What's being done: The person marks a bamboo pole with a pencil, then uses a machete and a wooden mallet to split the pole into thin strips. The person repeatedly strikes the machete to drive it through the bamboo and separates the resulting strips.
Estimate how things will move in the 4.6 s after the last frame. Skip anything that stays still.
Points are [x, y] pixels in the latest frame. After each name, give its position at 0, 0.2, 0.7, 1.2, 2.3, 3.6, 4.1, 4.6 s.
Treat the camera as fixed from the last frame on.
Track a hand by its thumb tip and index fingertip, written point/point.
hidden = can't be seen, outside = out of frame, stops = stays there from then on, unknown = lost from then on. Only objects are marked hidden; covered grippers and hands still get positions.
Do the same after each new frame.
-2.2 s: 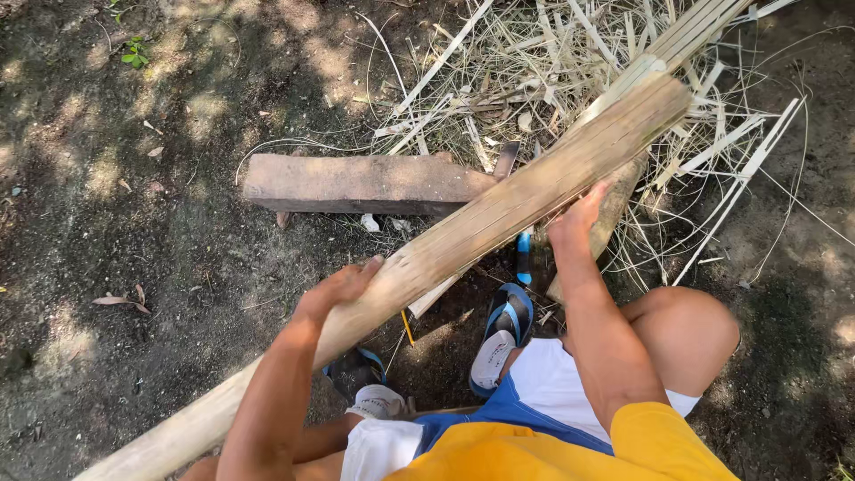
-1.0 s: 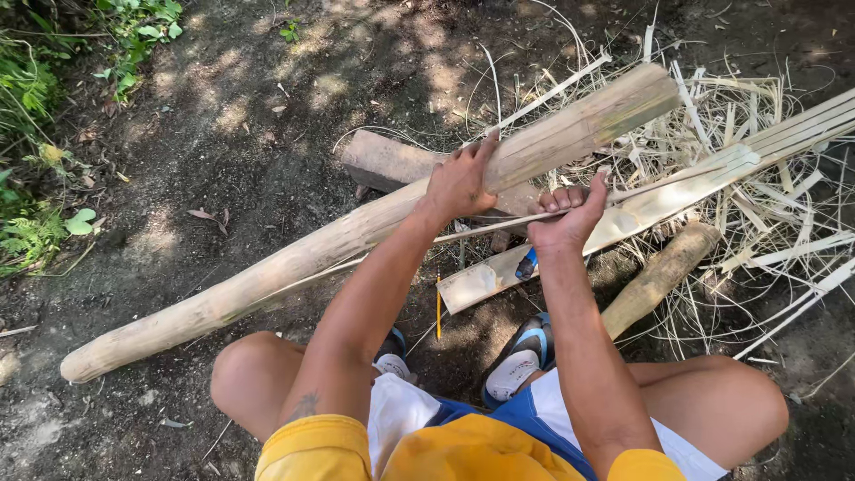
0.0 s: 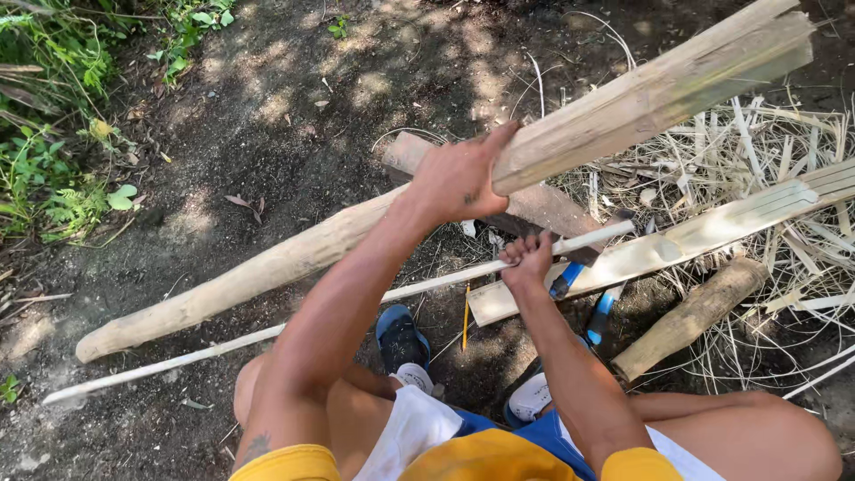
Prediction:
tan half-round bamboo pole: [414, 203] [391, 185] [411, 212] [398, 218] [287, 165] [385, 239] [378, 245] [375, 243]
thin bamboo strip: [354, 307] [414, 311] [384, 311] stops
thin bamboo strip: hidden hidden hidden [457, 282] [373, 333] [395, 281] stops
thin bamboo strip: hidden hidden hidden hidden hidden hidden [440, 268] [409, 273]
left hand: [490, 197]/[502, 118] [473, 187]/[471, 108] [516, 176]/[498, 140] [488, 214]/[511, 146] [381, 109]/[397, 24] [496, 243]/[480, 163] [474, 231]/[484, 165] [461, 230]/[476, 166]
right hand: [548, 230]/[532, 252] [632, 204]/[608, 219] [594, 185]/[572, 172] [594, 204]/[572, 234] [579, 271]/[569, 277] [560, 209]/[540, 202] [560, 211]/[551, 226] [557, 229]/[550, 251]

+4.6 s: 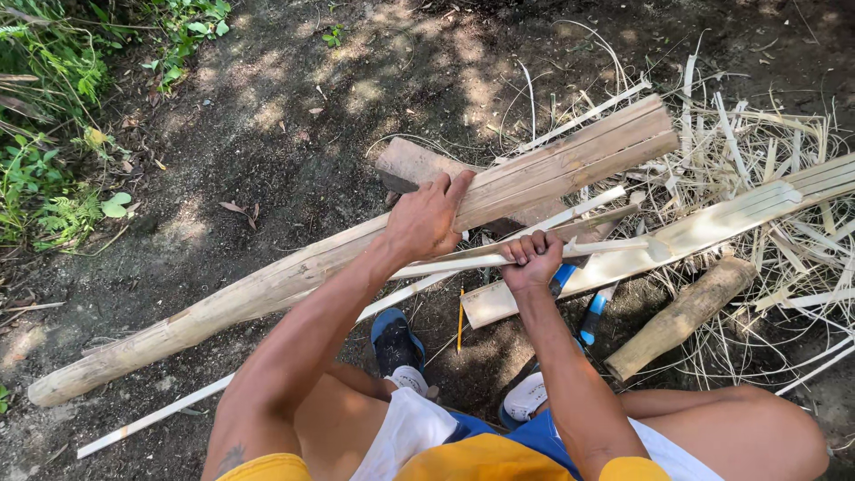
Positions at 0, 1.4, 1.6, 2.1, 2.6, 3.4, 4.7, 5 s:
tan half-round bamboo pole: [367, 243] [375, 226] [374, 225] [361, 230] [365, 213] [335, 179] [389, 192] [425, 86]
thin bamboo strip: [401, 273] [372, 335] stops
thin bamboo strip: hidden hidden hidden [387, 252] [377, 270] [380, 355] [411, 337] [411, 337]
thin bamboo strip: hidden hidden hidden hidden hidden hidden [441, 273] [428, 339]
left hand: [452, 230]/[466, 167] [493, 177]/[467, 158] [487, 192]/[460, 162] [461, 204]/[459, 170] [440, 184]/[439, 159] [409, 149]/[410, 133] [491, 110]/[461, 122] [440, 71]/[420, 80]
right hand: [548, 230]/[542, 252] [539, 195]/[520, 182] [520, 206]/[510, 187] [521, 205]/[525, 203] [533, 225]/[530, 234] [551, 259]/[552, 256] [560, 244]/[554, 268] [584, 285]/[571, 302]

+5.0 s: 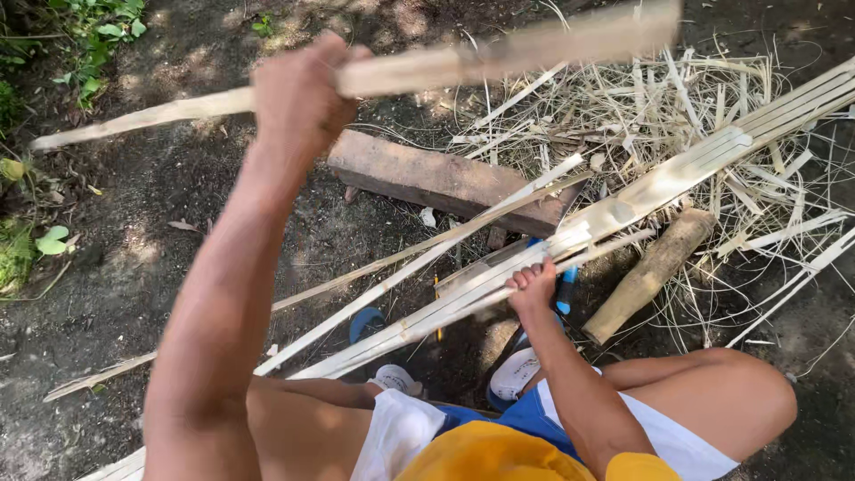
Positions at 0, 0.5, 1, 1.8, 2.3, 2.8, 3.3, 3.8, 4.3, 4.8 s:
tan half-round bamboo pole: [347, 80] [345, 242] [309, 308] hidden hidden hidden hidden hidden hidden hidden
thin bamboo strip: [401, 339] [391, 336] [374, 343] hidden hidden hidden hidden hidden hidden hidden
bundle of bamboo strips: hidden hidden hidden [352, 346] [344, 362] [323, 356] [301, 287] [379, 180] [400, 183] [405, 215]
left hand: [361, 62]/[340, 74] [471, 214]/[466, 211] [454, 254]/[456, 235] [461, 319]/[467, 337] [428, 326]/[434, 322] [405, 317]/[411, 317] [406, 264]/[405, 265] [388, 252]/[397, 245] [426, 295]/[417, 287] [436, 324]/[409, 302]
right hand: [550, 254]/[538, 274] [557, 223]/[530, 246] [493, 254]/[486, 258] [466, 269]/[450, 256] [485, 330]/[454, 292] [471, 312]/[457, 295] [474, 286]/[461, 256] [408, 250]/[422, 232] [401, 246]/[416, 238] [414, 275]/[415, 281]

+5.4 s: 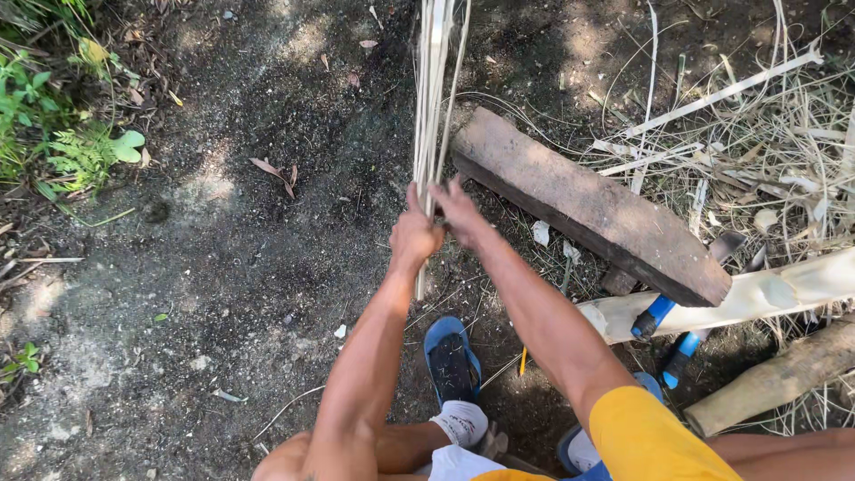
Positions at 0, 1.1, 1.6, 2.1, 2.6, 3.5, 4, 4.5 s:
half-round bamboo pole with pale interior: [761, 294] [784, 280] [798, 297] [832, 302] outside [748, 95] [756, 96] [786, 107]
bundle of bamboo strips: [433, 107] [415, 106] stops
blue-handled blunt-tipped machete: [684, 283] [684, 283] [730, 290] [781, 300] [835, 236] [716, 280] [728, 292] [750, 321]
left hand: [435, 222]/[407, 181] [550, 328]/[542, 338] [546, 334]/[545, 337] [607, 357]/[604, 361] [585, 273]/[578, 261] [491, 164]/[499, 145] [530, 158]/[519, 131] [555, 162]/[553, 131]
right hand: [428, 185]/[425, 184] [643, 293]/[646, 296] [630, 313]/[672, 311] [736, 322]/[732, 331] [733, 257]/[736, 253] [729, 341]/[756, 324] [788, 339]/[799, 337] [804, 361]/[796, 353]

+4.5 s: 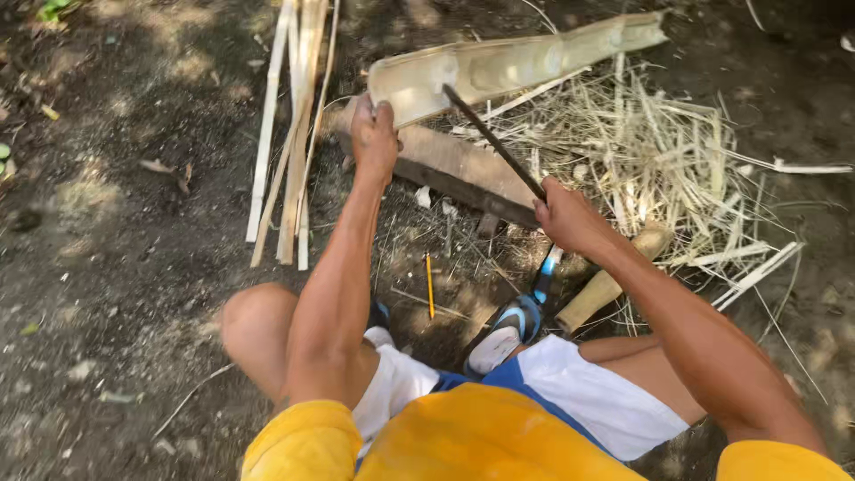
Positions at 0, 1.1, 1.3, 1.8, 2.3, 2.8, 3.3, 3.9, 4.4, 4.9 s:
half-round bamboo pole with pale interior: [514, 64] [510, 64] [510, 71] [504, 68] [512, 66] [501, 56] [499, 60] [359, 63] [376, 107] [372, 101]
blue-handled blunt-tipped machete: [505, 154] [504, 159] [473, 203] [586, 156] [619, 144] [556, 140] [537, 164] [468, 163] [459, 223] [418, 315]
left hand: [384, 93]/[380, 77] [401, 106]/[392, 88] [404, 108]/[400, 86] [392, 100]/[389, 81] [398, 100]/[399, 77] [398, 99]/[391, 81] [385, 119]/[360, 114] [265, 89]/[235, 105] [337, 135]/[314, 130] [336, 130]/[311, 124]
right hand: [552, 191]/[551, 192] [531, 211]/[530, 203] [536, 234]/[537, 206] [639, 192]/[641, 189] [651, 168]/[664, 169] [572, 196]/[579, 190] [535, 218]/[544, 217] [505, 217]/[520, 206] [507, 217]/[505, 207] [499, 243]/[497, 245]

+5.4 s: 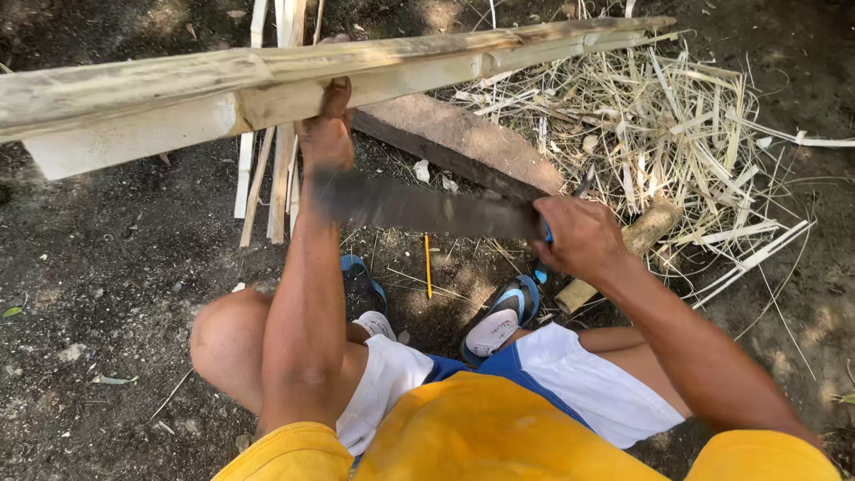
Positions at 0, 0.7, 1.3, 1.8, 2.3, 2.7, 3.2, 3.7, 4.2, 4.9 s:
half-round bamboo pole with pale interior: [381, 69] [388, 83] [401, 107] [434, 115] [431, 119] [423, 127] [449, 169] [412, 181] [415, 193] [415, 159]
blue-handled blunt-tipped machete: [454, 214] [623, 142] [577, 167] [565, 190] [548, 216] [554, 204] stops
left hand: [346, 77]/[329, 50] [369, 92]/[359, 63] [359, 146]/[341, 145] [485, 193]/[480, 183] [489, 127]/[492, 94] [451, 148]/[448, 128] [451, 184]/[435, 173] [414, 175]/[408, 176] [484, 165]/[470, 143] [469, 171]/[491, 100]
right hand: [541, 237]/[550, 215] [648, 186]/[659, 193] [564, 208]/[575, 216] [545, 225]/[559, 229] [532, 237]/[538, 238] [513, 186]/[510, 190] [507, 182]/[497, 190] [537, 176]/[513, 182] [556, 164]/[532, 156] [547, 148]/[528, 173]

